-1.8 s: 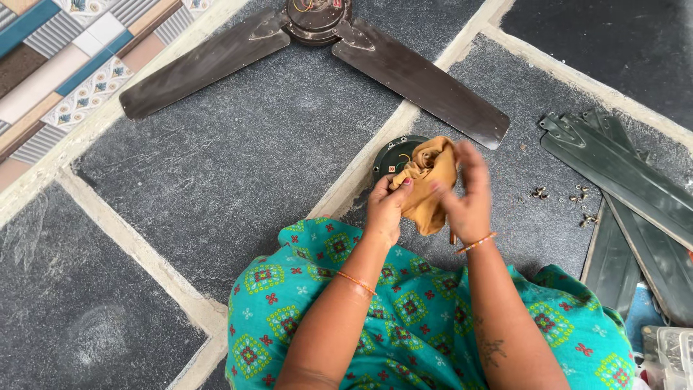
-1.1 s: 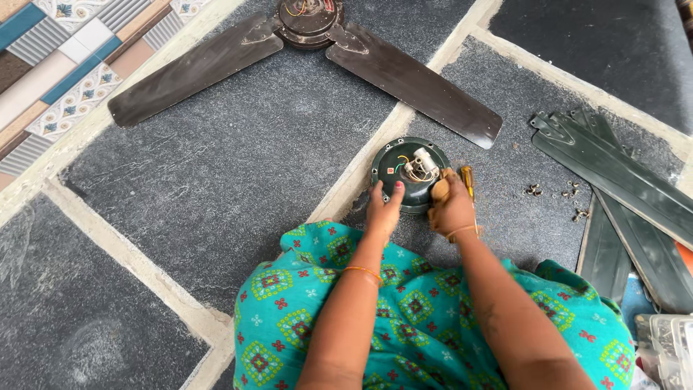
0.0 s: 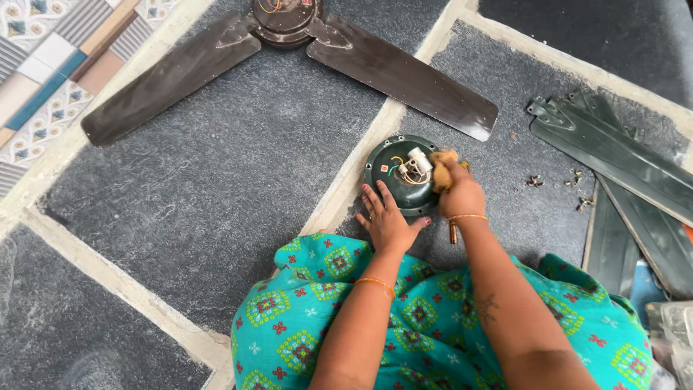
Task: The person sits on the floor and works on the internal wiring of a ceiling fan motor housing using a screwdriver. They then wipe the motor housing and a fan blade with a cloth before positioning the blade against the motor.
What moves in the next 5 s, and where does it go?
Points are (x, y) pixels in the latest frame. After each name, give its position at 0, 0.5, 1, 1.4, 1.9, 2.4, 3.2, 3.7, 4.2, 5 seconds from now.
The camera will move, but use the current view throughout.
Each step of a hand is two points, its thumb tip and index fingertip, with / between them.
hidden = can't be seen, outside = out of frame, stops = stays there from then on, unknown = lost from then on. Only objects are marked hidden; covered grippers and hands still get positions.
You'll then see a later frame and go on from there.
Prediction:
tan cloth: (443, 170) (454, 190) (443, 188) (451, 156) (392, 107) (371, 160) (468, 173) (457, 171) (472, 162) (488, 136)
green and white fan motor housing: (404, 174) (411, 176) (407, 175) (399, 138) (369, 121) (366, 123) (405, 129) (409, 163) (410, 166) (440, 165)
left hand: (429, 219)/(376, 181) (425, 212)/(378, 174) (431, 217)/(416, 156) (415, 159)/(382, 115) (362, 112)/(353, 111) (354, 112)/(350, 111) (418, 153)/(395, 112) (428, 195)/(434, 152) (426, 211)/(434, 168) (432, 215)/(410, 168)
right hand: (448, 184)/(444, 158) (457, 197)/(461, 174) (443, 192)/(445, 172) (454, 170)/(462, 143) (397, 125)/(395, 99) (372, 178)/(363, 162) (507, 228)/(504, 189) (451, 222)/(445, 198) (475, 185)/(481, 178) (547, 135)/(556, 125)

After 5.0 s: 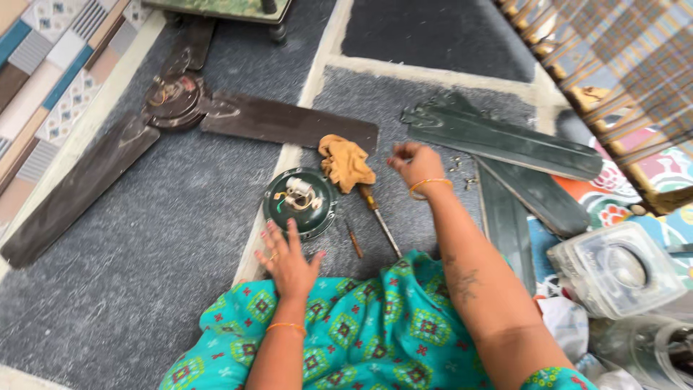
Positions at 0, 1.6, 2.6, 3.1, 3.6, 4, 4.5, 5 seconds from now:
dark green fan blade: (507, 142) (502, 145) (474, 101) (481, 180) (471, 151) (406, 148) (226, 196) (148, 240)
left hand: (324, 254)/(289, 219) (315, 250)/(275, 220) (305, 242)/(228, 221) (238, 232)/(181, 179) (188, 195)/(193, 137) (267, 93)/(281, 82) outside/(25, 137) (7, 174)/(27, 158)
right hand: (389, 163)/(396, 152) (573, 176)/(565, 126) (560, 184)/(590, 98) (598, 198)/(624, 112) (596, 204)/(667, 91) (477, 226)/(501, 134) (344, 245)/(360, 177) (328, 320)/(321, 319)

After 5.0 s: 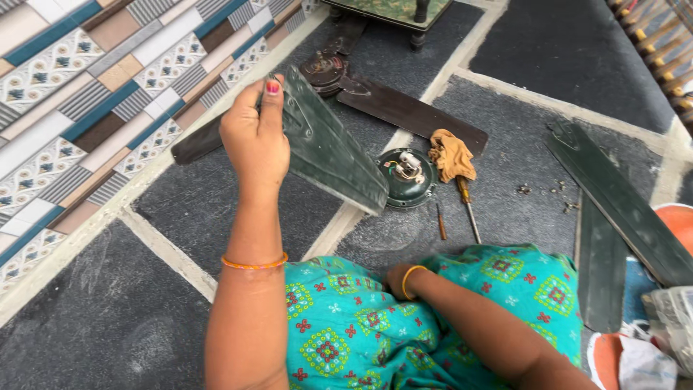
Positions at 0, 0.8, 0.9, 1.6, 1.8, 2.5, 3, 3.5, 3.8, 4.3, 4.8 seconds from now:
tan cloth: (452, 156) (443, 144) (438, 148) (447, 113) (412, 113) (286, 117) (351, 188) (263, 154) (294, 166) (372, 208) (374, 216)
dark green fan blade: (325, 149) (293, 142) (291, 137) (284, 136) (282, 143) (272, 156) (283, 145) (295, 151) (276, 156) (280, 160) (274, 168)
left hand: (275, 82)/(278, 79) (251, 97)/(255, 96) (254, 96)/(257, 96) (260, 104)/(262, 97) (259, 106)/(264, 101) (257, 111)/(261, 108) (255, 113)/(256, 111) (235, 120)/(240, 105) (217, 128)/(223, 115) (213, 130)/(220, 118) (206, 132)/(208, 123)
right hand: (392, 294)/(385, 292) (442, 168)/(447, 160) (441, 164)/(453, 155) (461, 128)/(466, 126) (430, 121)/(430, 105) (300, 149)/(293, 120) (362, 195)/(358, 172) (286, 184)/(271, 156) (294, 197)/(283, 170) (366, 228)/(367, 202) (376, 222)/(377, 201)

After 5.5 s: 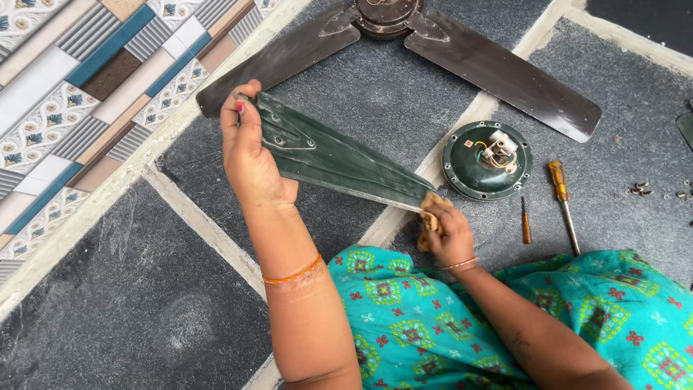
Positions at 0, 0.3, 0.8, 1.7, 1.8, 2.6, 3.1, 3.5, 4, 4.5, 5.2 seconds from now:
tan cloth: (431, 217) (435, 214) (444, 209) (431, 195) (431, 199) (418, 140) (402, 161) (439, 209) (443, 215) stops
dark green fan blade: (334, 157) (337, 153) (352, 150) (357, 152) (358, 154) (344, 163) (336, 154) (343, 166) (299, 174) (321, 172) (389, 170)
left hand: (241, 101)/(250, 86) (244, 99)/(251, 84) (272, 108)/(280, 84) (310, 127)/(272, 86) (307, 114)/(261, 80) (280, 99)/(282, 42) (280, 104)/(279, 51) (274, 109)/(277, 58) (154, 135)/(144, 99) (160, 188)/(173, 148) (176, 224)/(233, 61)
right hand: (426, 229)/(425, 210) (426, 229)/(424, 213) (448, 206)/(454, 186) (428, 184)/(433, 164) (433, 188)/(435, 168) (430, 130)/(445, 95) (408, 168)/(410, 143) (439, 209)/(442, 188) (486, 192)/(506, 156) (441, 233)/(452, 137) (474, 242)/(490, 147)

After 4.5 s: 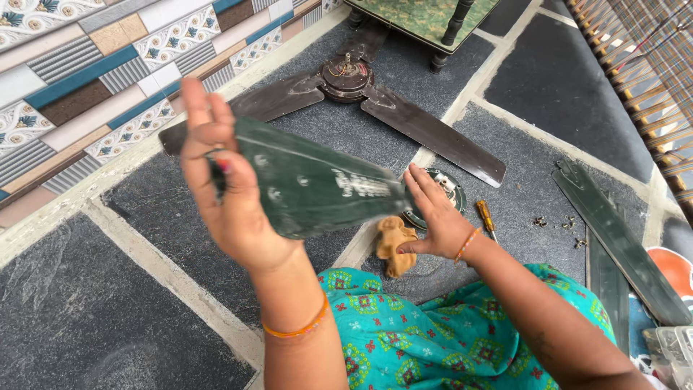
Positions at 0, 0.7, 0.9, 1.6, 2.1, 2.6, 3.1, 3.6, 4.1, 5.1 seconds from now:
dark green fan blade: (314, 184) (366, 187) (374, 176) (362, 150) (327, 215) (307, 230) (298, 237) (294, 235) (291, 233) (289, 231)
left hand: (223, 161)/(231, 135) (216, 199)/(262, 89) (344, 209)/(329, 99) (407, 200)/(347, 104) (382, 226)/(367, 157) (370, 241)/(363, 182) (364, 249)/(360, 191) (360, 248)/(361, 192) stops
right hand: (399, 252)/(407, 171) (426, 259)/(434, 180) (420, 259)/(428, 181) (459, 229)/(492, 182) (433, 237)/(459, 216) (436, 235)/(449, 225) (439, 232)/(442, 224) (429, 237)/(441, 229) stops

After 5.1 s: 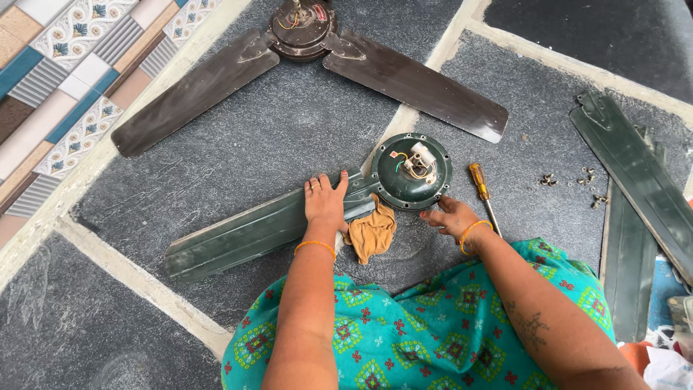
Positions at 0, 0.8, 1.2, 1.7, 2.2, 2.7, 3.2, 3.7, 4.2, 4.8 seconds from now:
dark green fan blade: (265, 227) (263, 228) (264, 229) (264, 233) (267, 241) (265, 245) (265, 245) (262, 247) stops
right hand: (423, 216)/(442, 197) (422, 216)/(442, 197) (426, 210)/(437, 195) (428, 206)/(441, 190) (427, 210)/(437, 194) (427, 211)/(444, 193) (422, 215)/(448, 190) (421, 221)/(447, 193) (423, 212)/(442, 181) (557, 182)/(562, 178)

